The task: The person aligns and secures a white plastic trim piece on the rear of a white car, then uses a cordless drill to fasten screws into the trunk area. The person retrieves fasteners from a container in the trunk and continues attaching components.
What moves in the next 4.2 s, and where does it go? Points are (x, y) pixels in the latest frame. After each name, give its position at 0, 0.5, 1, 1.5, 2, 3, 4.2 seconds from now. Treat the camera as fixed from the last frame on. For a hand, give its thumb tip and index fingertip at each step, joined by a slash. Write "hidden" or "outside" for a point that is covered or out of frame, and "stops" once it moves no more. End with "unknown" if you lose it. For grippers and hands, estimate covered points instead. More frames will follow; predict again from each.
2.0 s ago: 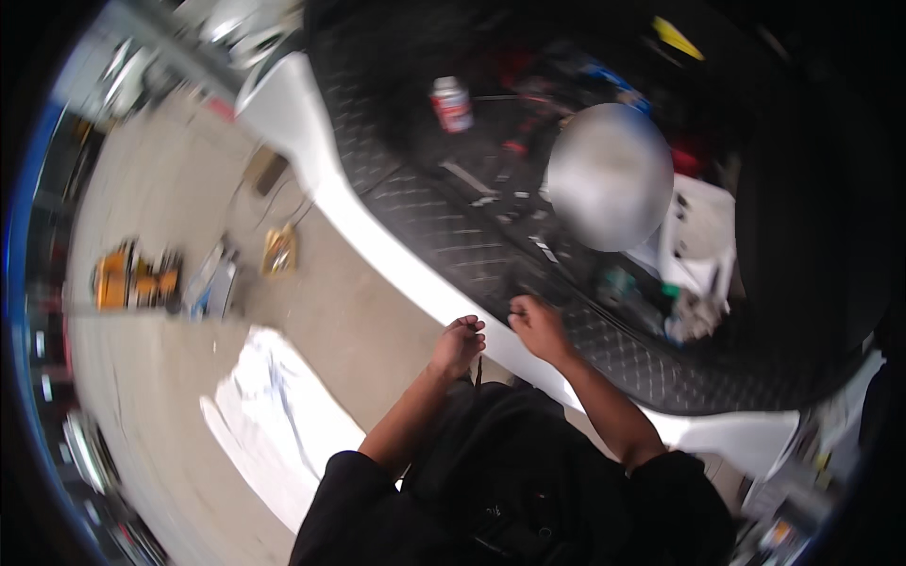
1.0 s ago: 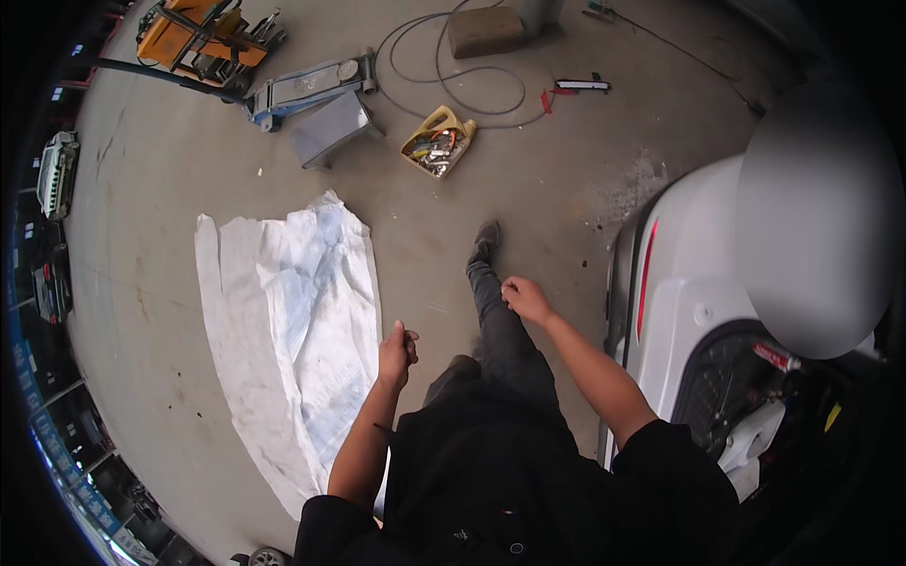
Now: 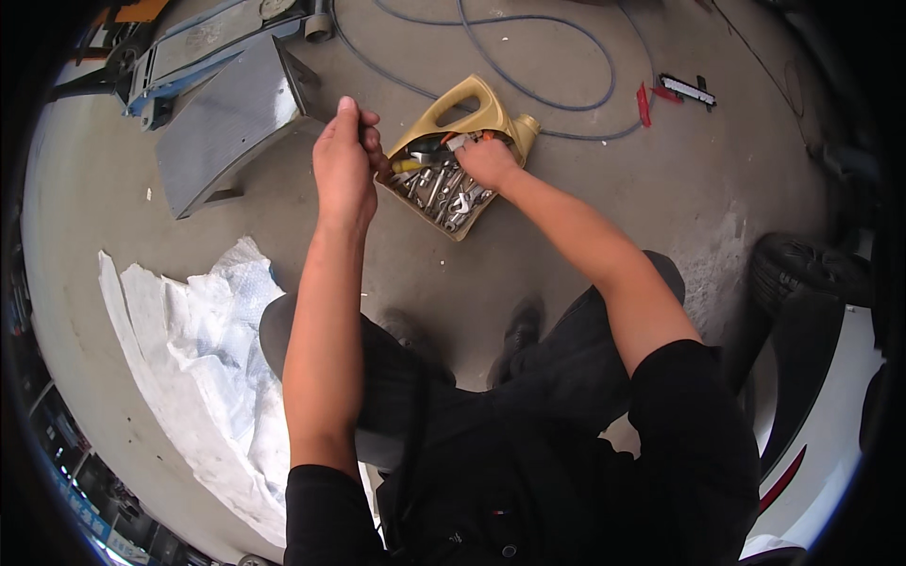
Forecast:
yellow-handled screwdriver: (408, 166) (408, 166) (399, 172) (436, 210) stops
orange-handled pliers: (467, 137) (467, 137) (467, 137) (467, 137) (467, 137) (487, 137) (465, 147)
dark green screwdriver: (425, 146) (425, 146) (425, 146) (426, 149) (418, 154) (397, 168) (397, 168)
left hand: (346, 97)/(371, 119) (313, 82)/(343, 96) (308, 81)/(340, 94) (314, 78)/(343, 92) (308, 81)/(338, 94) (320, 73)/(348, 86) (323, 74)/(359, 86)
right hand: (466, 164)/(464, 159) (444, 195)/(439, 190) (430, 187)/(417, 169) (443, 190)/(433, 169) (455, 201)/(449, 187) (472, 146)/(495, 142) (478, 181)/(479, 178)

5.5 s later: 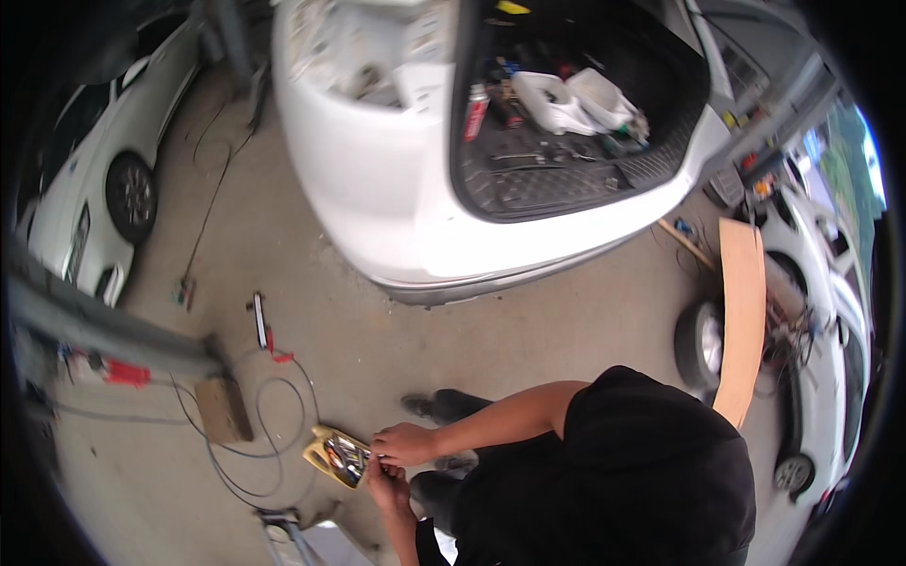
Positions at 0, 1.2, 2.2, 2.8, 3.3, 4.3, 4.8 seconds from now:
teal cordless drill: (613, 144) (613, 144) (679, 186) (698, 187) (707, 184) (723, 209) (718, 204)
metal screwdriver bit: hidden hidden hidden (639, 136) (673, 159) (706, 187) (703, 184)
left hand: (371, 458)/(376, 461) (578, 181)/(586, 185) (603, 145)/(605, 144) (633, 124)/(638, 130) (666, 148)/(670, 154) (687, 171)/(693, 178) (685, 171)/(692, 179)
right hand: (383, 462)/(381, 452) (632, 159)/(626, 141) (688, 194)/(685, 180) (706, 197)/(701, 183) (711, 193)/(708, 184) (729, 216)/(725, 203) (723, 211)/(720, 198)

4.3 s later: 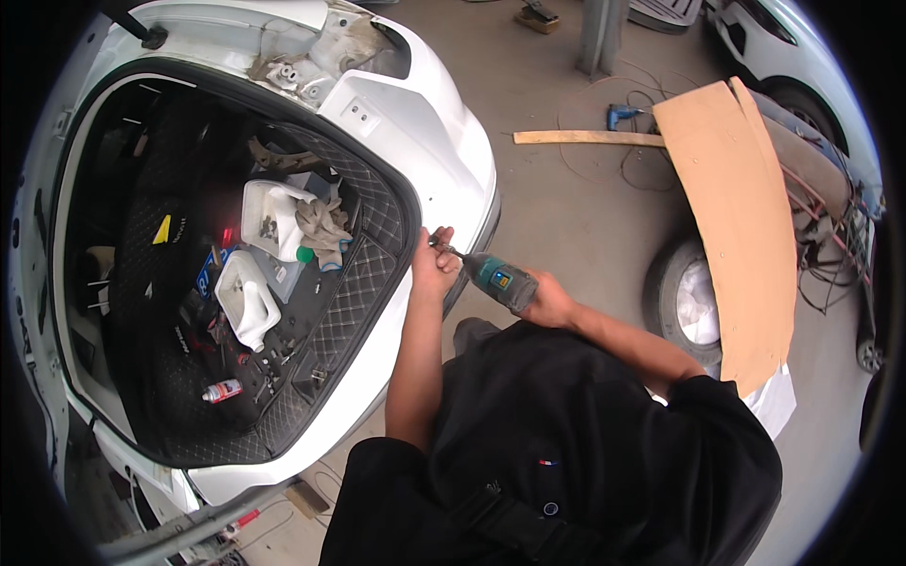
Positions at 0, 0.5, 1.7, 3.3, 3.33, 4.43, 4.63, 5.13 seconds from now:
teal cordless drill: (503, 283) (506, 254) (481, 245) (479, 241) (479, 241) (478, 241) (477, 238) (489, 261)
black rubber stop with screw: (433, 241) (446, 220) (437, 203) stops
metal screwdriver bit: (454, 252) (462, 229) (448, 213) (445, 212) (445, 212) (446, 213) (442, 210) (450, 223)
left hand: (421, 229)/(439, 231) (433, 212)/(451, 217) (432, 208)/(443, 205) (438, 209)/(445, 206) (438, 209)/(445, 206) (440, 216)/(449, 214) (463, 257)/(468, 249) (525, 283)/(498, 266)
right hand: (510, 306)/(500, 271) (515, 275)/(504, 241) (486, 261)/(484, 230) (481, 256)/(479, 228) (481, 256)/(479, 229) (480, 255)/(478, 226) (480, 254)/(476, 225) (511, 283)/(488, 244)

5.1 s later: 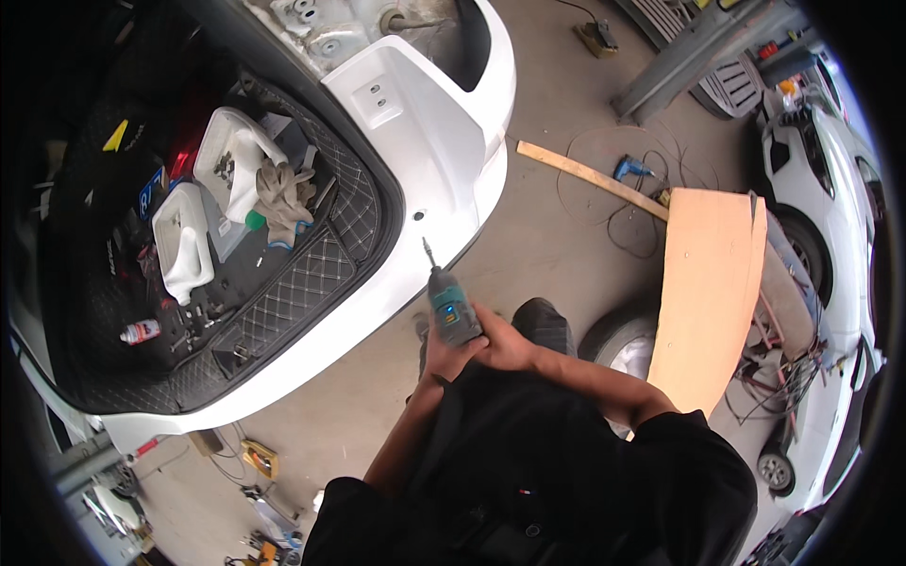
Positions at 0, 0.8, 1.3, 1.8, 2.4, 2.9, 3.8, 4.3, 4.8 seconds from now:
teal cordless drill: (453, 307) (392, 359) (405, 339) (428, 302) (418, 327) (420, 335) (416, 483) (421, 471) (420, 471)
metal screwdriver bit: (428, 250) (377, 286) (406, 270) (419, 243) (406, 270) (407, 282) (379, 464) (378, 457) (377, 457)
left hand: (482, 344)/(461, 312) (430, 362)/(406, 339) (441, 350)/(427, 330) (460, 316)/(449, 299) (452, 336)/(440, 322) (452, 346)/(442, 332) (437, 467)/(423, 465) (437, 457)/(424, 456) (437, 457)/(424, 456)
right hand: (469, 344)/(461, 294) (520, 112)/(510, 89) (511, 122)/(503, 99) (506, 125)/(499, 103) (442, 142)/(510, 98) (446, 159)/(510, 108) (348, 337)/(354, 326) (339, 382)/(341, 370) (320, 352)/(326, 342)

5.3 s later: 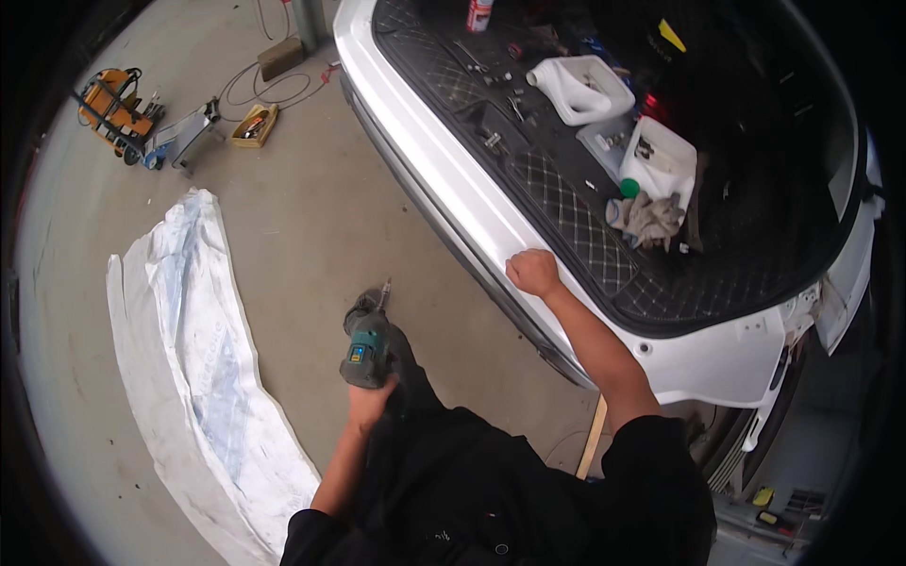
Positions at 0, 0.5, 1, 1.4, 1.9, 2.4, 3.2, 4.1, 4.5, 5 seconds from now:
teal cordless drill: (368, 352) (331, 355) (448, 315) (582, 407) (548, 394) (609, 397) (608, 391) (553, 385) (372, 222) (287, 88)
metal screwdriver bit: (385, 293) (334, 301) (445, 248) (613, 344) (583, 334) (639, 360) (635, 356) (576, 320) (355, 161) (278, 60)
left hand: (394, 381)/(390, 360) (359, 377)/(353, 358) (474, 356)/(457, 320) (502, 235)/(499, 229) (488, 210)/(494, 216) (495, 215)/(501, 220) (490, 212)/(496, 216) (481, 227)/(484, 226) (338, 152)/(346, 147) (281, 58)/(289, 58)
right hand: (504, 258)/(515, 265) (437, 180)/(448, 186) (454, 368)/(457, 326) (550, 407)/(563, 391) (519, 395)/(543, 386) (588, 390)/(592, 387) (588, 385)/(594, 381) (530, 393)/(552, 381) (347, 250)/(361, 238) (268, 105)/(284, 85)

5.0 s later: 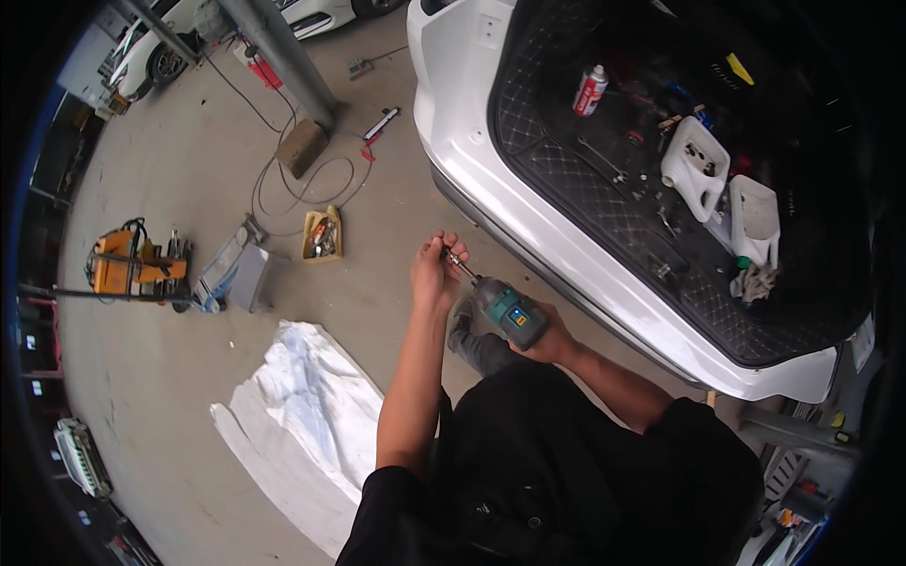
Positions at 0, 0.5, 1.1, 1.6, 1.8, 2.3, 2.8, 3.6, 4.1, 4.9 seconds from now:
teal cordless drill: (512, 313) (462, 218) (453, 192) (452, 187) stops
black rubber stop with screw: (444, 250) (444, 165) (482, 156) stops
metal screwdriver bit: (460, 265) (445, 170) (472, 156) (474, 152) stops
left hand: (432, 238)/(442, 235) (445, 154)/(453, 158) (479, 151)/(487, 160) (478, 151)/(485, 161) stops
right hand: (505, 341)/(504, 308) (446, 237)/(464, 206) (438, 203)/(473, 190) (439, 196)/(473, 184) (441, 199)/(473, 188) (439, 199)/(470, 184) (439, 198)/(470, 185) (440, 198)/(472, 185) stops

